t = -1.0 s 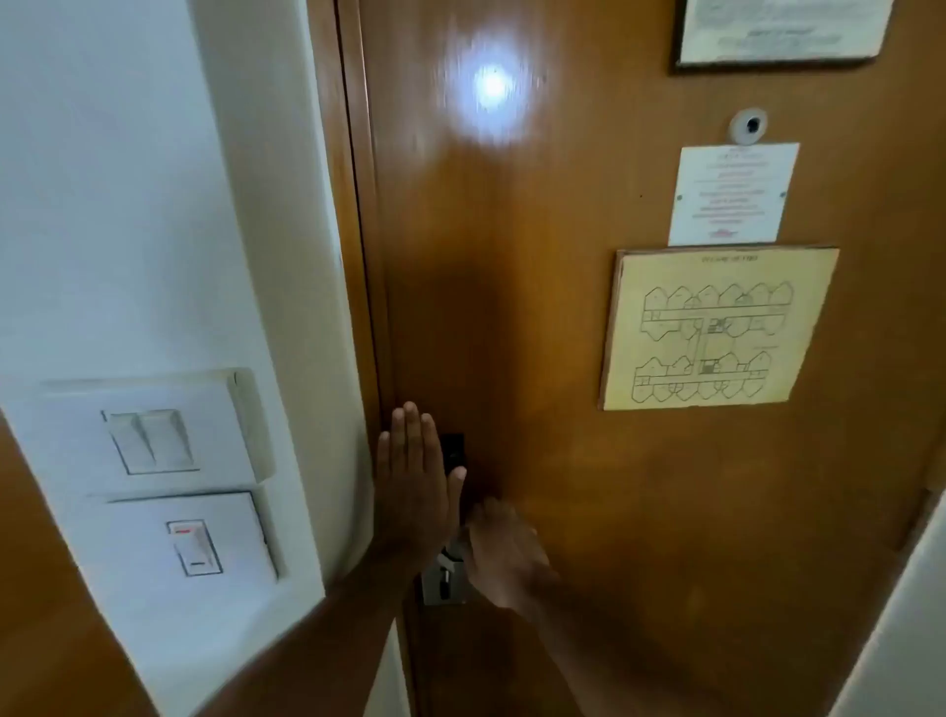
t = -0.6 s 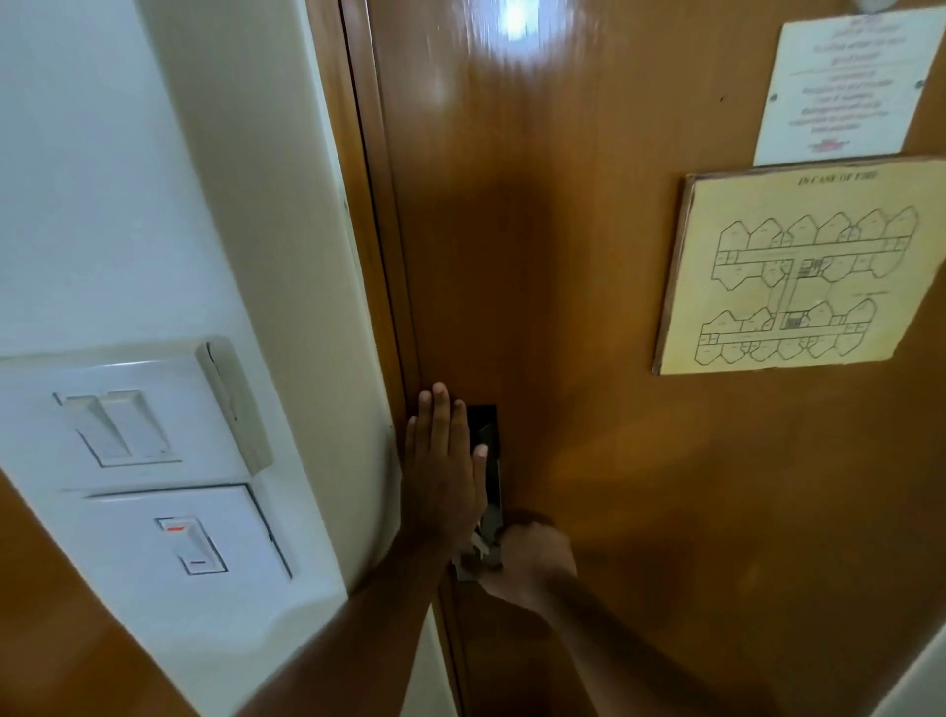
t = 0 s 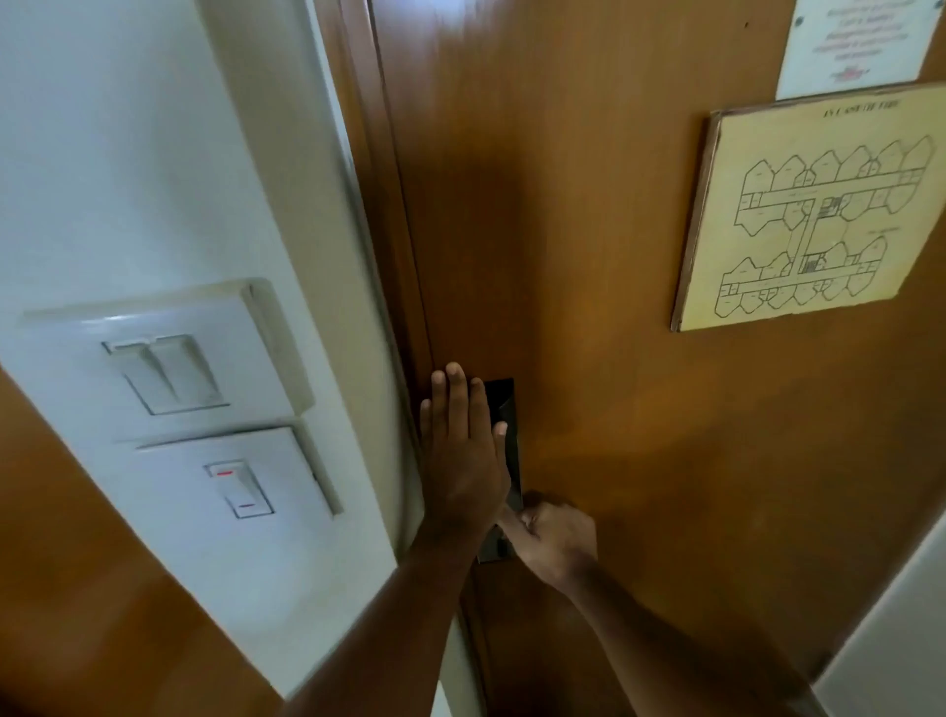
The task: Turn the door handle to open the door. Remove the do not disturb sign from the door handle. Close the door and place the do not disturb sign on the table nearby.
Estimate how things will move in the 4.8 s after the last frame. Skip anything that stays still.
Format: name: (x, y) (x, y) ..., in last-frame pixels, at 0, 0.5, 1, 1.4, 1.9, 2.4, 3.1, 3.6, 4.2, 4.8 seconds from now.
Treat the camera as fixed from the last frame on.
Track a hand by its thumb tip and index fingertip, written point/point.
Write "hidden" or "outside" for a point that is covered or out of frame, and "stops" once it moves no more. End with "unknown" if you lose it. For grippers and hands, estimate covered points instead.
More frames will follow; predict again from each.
brown wooden door: (650, 325) (732, 388) outside hidden hidden hidden hidden hidden hidden (880, 489)
silver lever door handle: (547, 522) (622, 680) outside hidden hidden hidden hidden hidden hidden outside
left hand: (499, 418)/(469, 385) (534, 571)/(492, 501) outside unknown
right hand: (494, 505)/(539, 550) (587, 633)/(611, 695) outside unknown

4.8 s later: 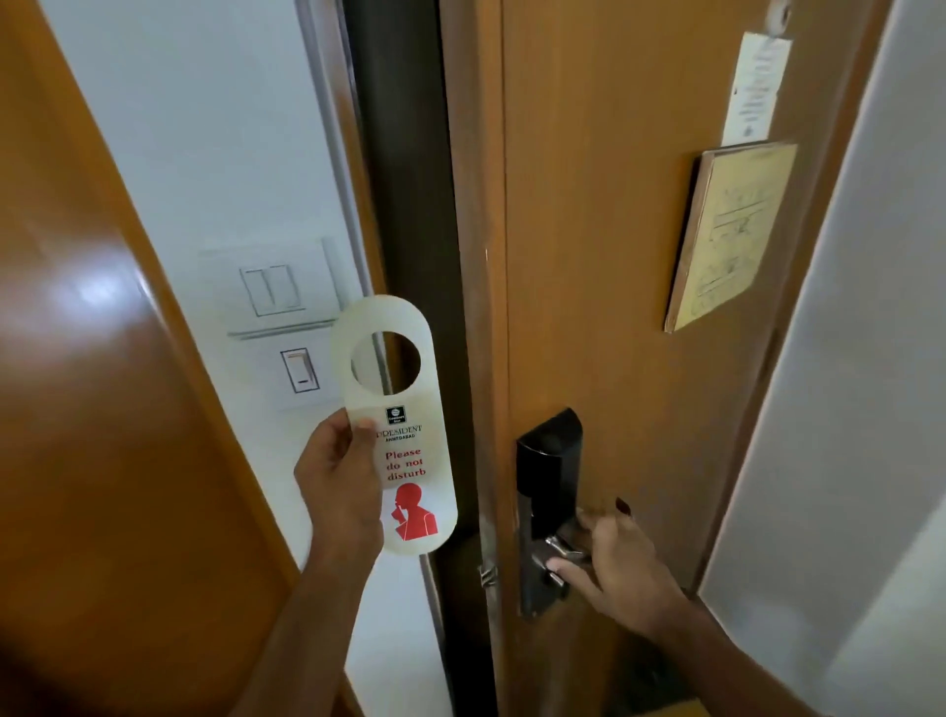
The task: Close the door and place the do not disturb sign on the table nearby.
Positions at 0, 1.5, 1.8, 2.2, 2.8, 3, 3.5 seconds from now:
brown wooden door: (636, 340) (547, 302) (548, 303) (558, 303) (556, 277) stops
silver lever door handle: (584, 544) (471, 415) (469, 413) (471, 409) (479, 411) (479, 411) hidden
white do not disturb sign: (396, 426) (344, 369) (347, 367) (353, 363) (638, 379) (932, 498) outside
left hand: (369, 418)/(371, 406) (320, 365)/(323, 342) (319, 365)/(324, 343) (324, 365)/(325, 346) (597, 416)/(572, 382) (744, 502)/(706, 436) outside
right hand: (553, 557)/(570, 524) (449, 427)/(454, 425) (450, 423)/(453, 427) (453, 419)/(466, 416) (694, 481)/(701, 474) outside outside

